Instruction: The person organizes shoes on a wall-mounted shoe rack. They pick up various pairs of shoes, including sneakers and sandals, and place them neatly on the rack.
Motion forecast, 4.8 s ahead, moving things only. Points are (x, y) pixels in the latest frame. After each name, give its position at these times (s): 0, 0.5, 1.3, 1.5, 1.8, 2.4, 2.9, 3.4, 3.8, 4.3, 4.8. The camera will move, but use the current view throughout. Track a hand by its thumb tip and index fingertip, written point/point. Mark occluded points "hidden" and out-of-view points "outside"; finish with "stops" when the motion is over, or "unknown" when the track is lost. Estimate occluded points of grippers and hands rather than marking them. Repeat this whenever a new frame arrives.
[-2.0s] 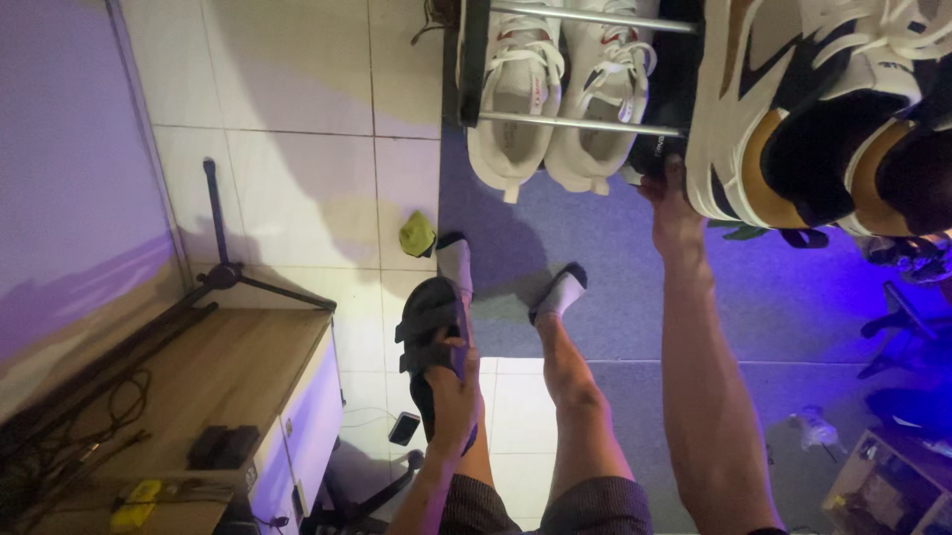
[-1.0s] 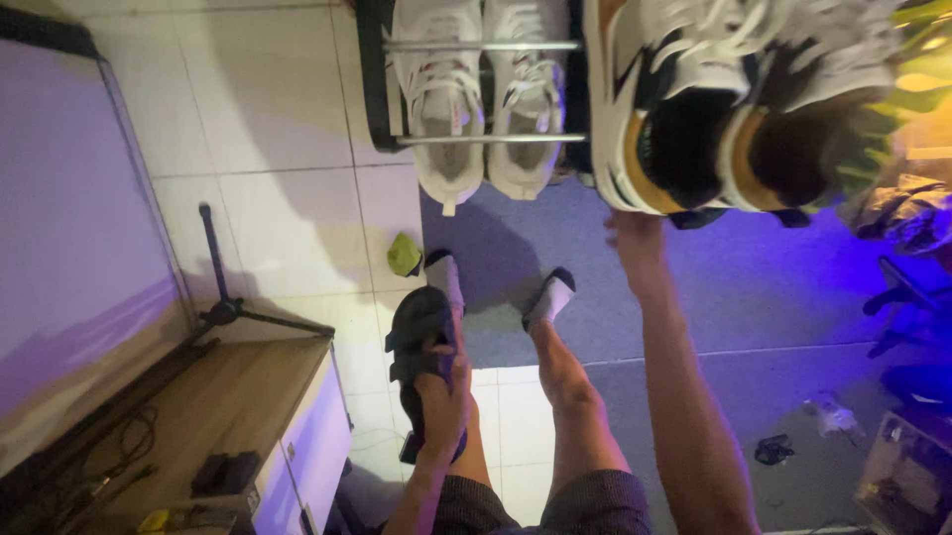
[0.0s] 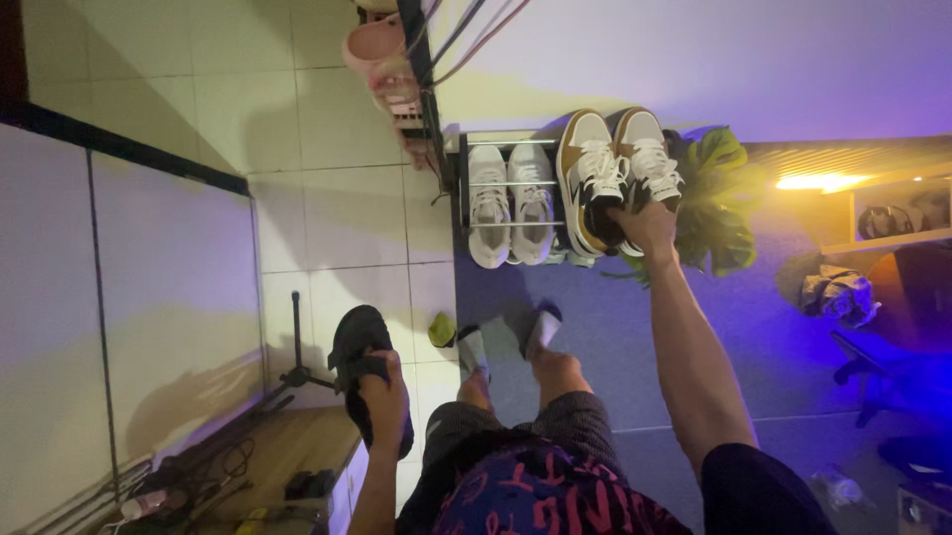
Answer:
black strap sandal: (367, 374) (394, 361) (402, 330) (373, 324) (335, 323) (312, 330) (311, 331) (319, 323) (335, 304) (412, 264) (583, 299)
white, tan and black sneaker: (592, 181) (573, 181) (582, 177) (563, 179) (520, 175) (487, 178) (480, 179) (482, 176) (484, 175) (512, 194) (512, 194)
white, tan and black sneaker: (649, 175) (623, 173) (633, 176) (617, 180) (574, 177) (540, 174) (532, 176) (533, 172) (535, 171) (569, 192) (569, 192)
left hand: (393, 357)/(388, 355) (415, 336)/(411, 337) (422, 305)/(421, 310) (395, 299)/(391, 301) (358, 301)/(361, 305) (332, 307)/(335, 310) (333, 310)/(338, 315) (342, 302)/(345, 308) (365, 290)/(359, 288) (440, 273)/(438, 264) (649, 331)/(622, 301)
right hand: (607, 212)/(635, 216) (588, 212)/(611, 212) (596, 208)/(614, 209) (578, 212)/(597, 215) (540, 208)/(558, 213) (509, 209)/(527, 210) (503, 209)/(520, 208) (497, 210)/(520, 208) (503, 219)/(523, 220) (528, 282)/(531, 270) (621, 407)/(615, 366)

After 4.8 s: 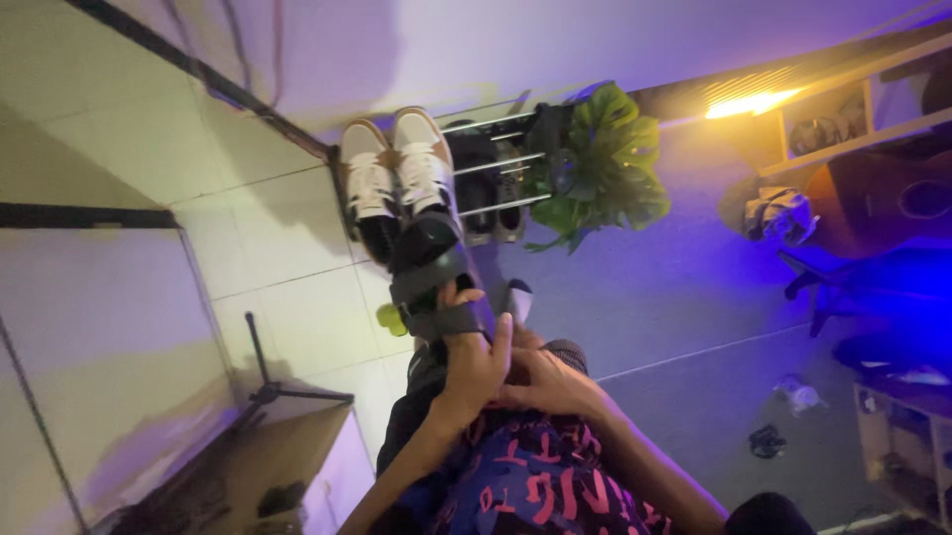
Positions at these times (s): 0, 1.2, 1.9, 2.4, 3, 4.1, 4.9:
black strap sandal: (439, 297) (516, 300) (502, 313) (500, 308) (500, 256) (488, 207) (490, 210)
black strap sandal: (474, 178) (474, 178) (474, 178) (495, 194) (532, 196) stops
left hand: (507, 318)/(478, 292) (525, 356)/(499, 349) (509, 373)/(501, 365) (501, 363)/(497, 356) (505, 306)/(501, 304) (493, 259)/(487, 253) (492, 251)/(486, 247)
right hand: (495, 393)/(492, 352) (540, 358)/(533, 349) (531, 272)/(526, 267) (515, 251)/(510, 249) (542, 251)/(537, 247) stops

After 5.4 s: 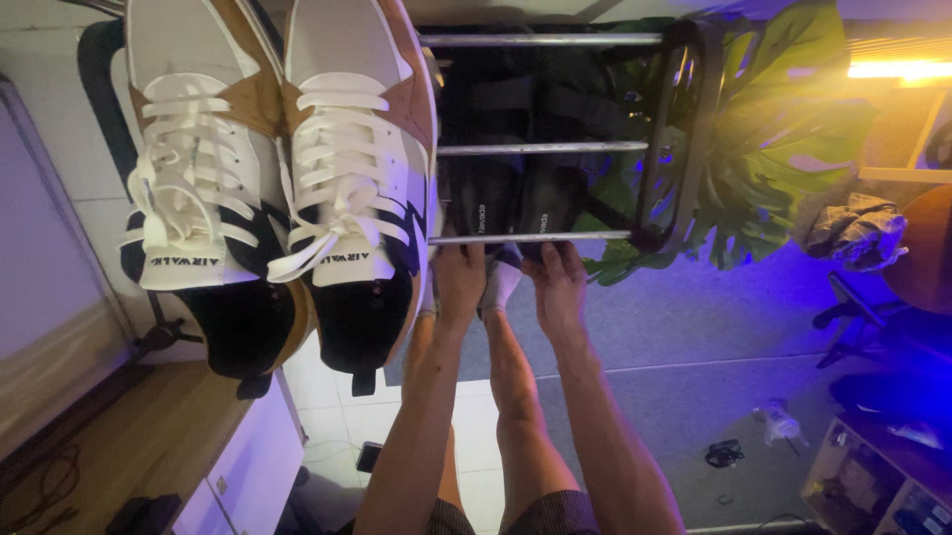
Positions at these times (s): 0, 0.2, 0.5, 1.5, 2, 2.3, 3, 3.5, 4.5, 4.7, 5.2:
black strap sandal: (483, 166) (484, 166) (484, 161) (489, 158) (488, 157) (485, 158) (496, 132) (497, 134) (493, 122) (488, 111) (488, 111)
black strap sandal: (558, 163) (557, 163) (558, 160) (560, 157) (559, 157) (557, 159) (573, 134) (574, 136) (568, 120) (555, 111) (555, 111)
left hand: (475, 233)/(463, 225) (483, 229)/(461, 213) (486, 228)/(460, 218) (484, 221)/(474, 220) (488, 218)/(479, 215) (496, 248)/(482, 262) (540, 155)/(515, 152) (532, 152)/(520, 165) (532, 177)/(515, 159) (501, 256)/(502, 217) (411, 410)/(415, 386)
right hand: (548, 247)/(545, 235) (548, 245)/(545, 235) (550, 243)/(544, 234) (550, 245)/(551, 235) (544, 237)/(545, 230) (549, 243)/(560, 235) (553, 161)/(535, 170) (557, 161)/(539, 185) (560, 183)/(553, 170) (553, 249)/(538, 236) (570, 395)/(555, 384)

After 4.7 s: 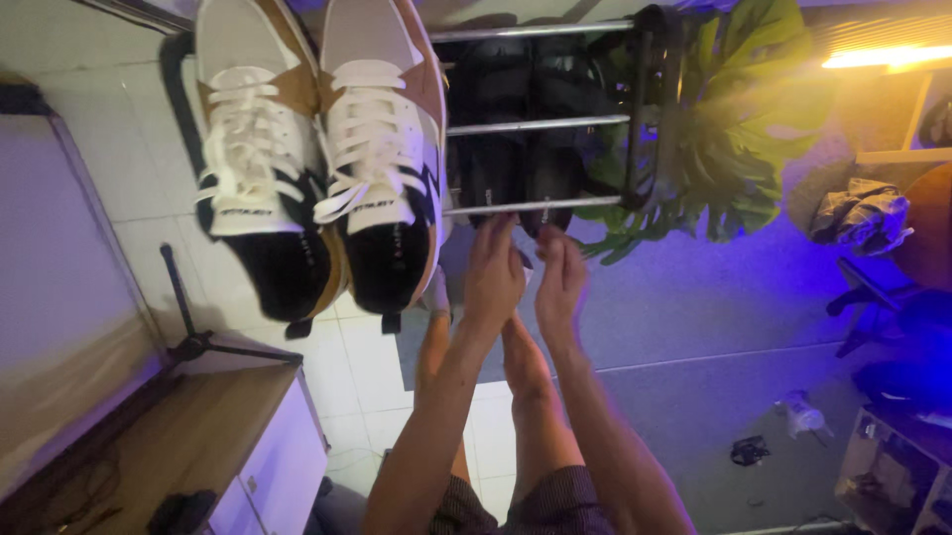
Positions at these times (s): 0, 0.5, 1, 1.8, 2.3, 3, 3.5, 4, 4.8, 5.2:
left hand: (510, 250)/(510, 215) (435, 394)/(438, 372) (381, 422)/(381, 403) outside outside outside outside outside (381, 478)/(377, 477) (360, 440)/(357, 442)
right hand: (557, 243)/(543, 233) (580, 377)/(566, 369) (594, 438)/(580, 423) (680, 528)/(668, 510) outside/(610, 521) outside outside outside (630, 458)/(627, 452) (615, 413)/(611, 410)

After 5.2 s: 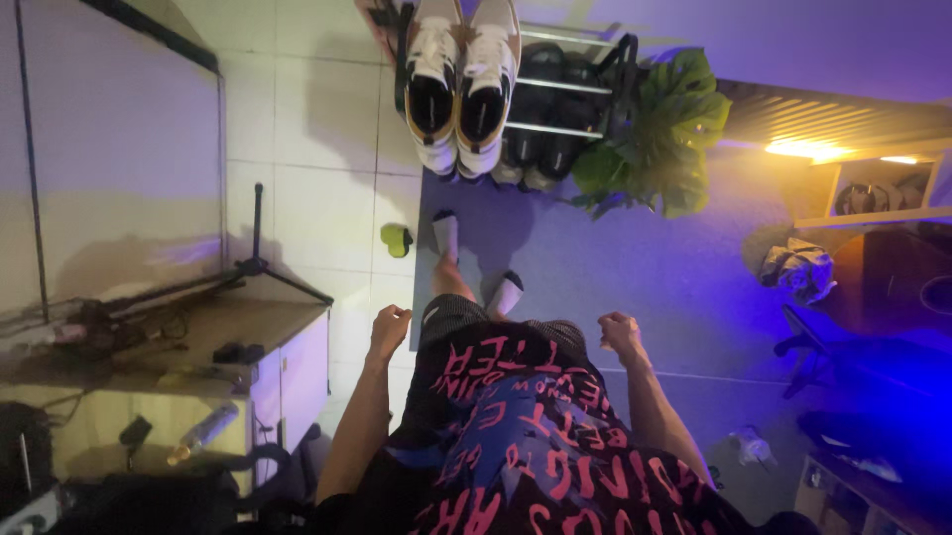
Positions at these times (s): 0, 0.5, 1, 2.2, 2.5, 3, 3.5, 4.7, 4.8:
white, tan and black sneaker: (433, 77) (433, 77) (446, 51) (443, 57) (444, 57) (438, 64) (438, 64) (439, 67) (446, 69)
white, tan and black sneaker: (488, 83) (488, 83) (498, 58) (505, 75) (546, 76) (575, 72) (586, 76) stops
left hand: (411, 309)/(405, 316) (412, 182)/(414, 188) (436, 94)/(422, 104) (434, 102)/(428, 107) (433, 103)/(427, 108) (428, 110)/(422, 114) (428, 108)/(422, 114) (430, 113)/(427, 111) (436, 117)/(431, 114)
right hand: (599, 314)/(596, 317) (542, 201)/(544, 204) (500, 111)/(507, 127) (508, 134)/(514, 126) (546, 139)/(551, 131) (576, 133)/(579, 125) (584, 135)/(584, 131) (581, 127)/(581, 128) (579, 126)/(579, 128)

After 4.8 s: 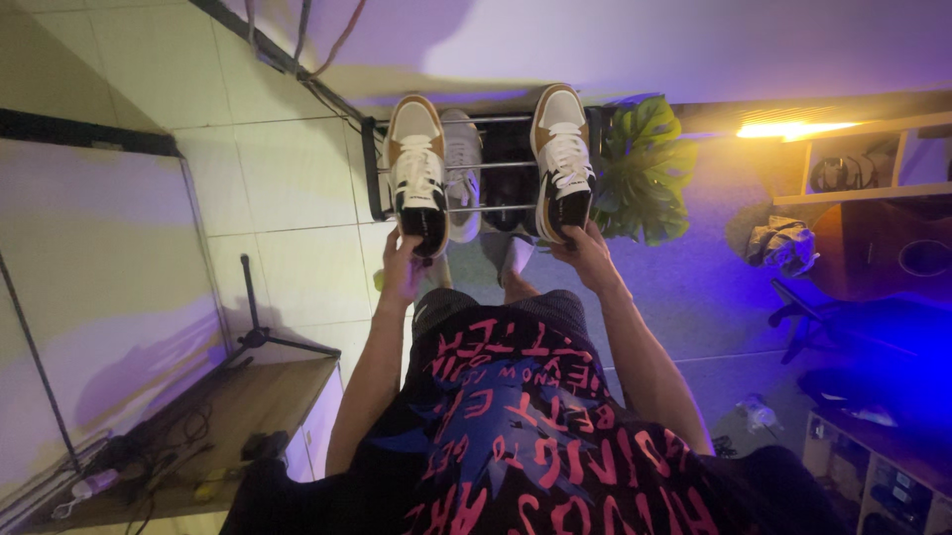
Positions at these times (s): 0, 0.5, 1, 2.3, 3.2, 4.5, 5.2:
white, tan and black sneaker: (416, 174) (477, 169) (493, 167) (503, 166) (525, 174) stops
white, tan and black sneaker: (562, 163) (558, 166) (553, 165) (560, 164) (586, 169) stops
left hand: (417, 238)/(410, 226) (471, 234)/(459, 218) (490, 228)/(479, 211) (474, 223)/(469, 217) (364, 321)/(361, 341) (372, 333)/(370, 346) (416, 413)/(416, 407)
right hand: (569, 227)/(567, 220) (563, 231)/(563, 222) (558, 230)/(561, 218) (569, 223)/(566, 220) (538, 274)/(538, 282) (546, 347)/(550, 347) (612, 410)/(615, 403)

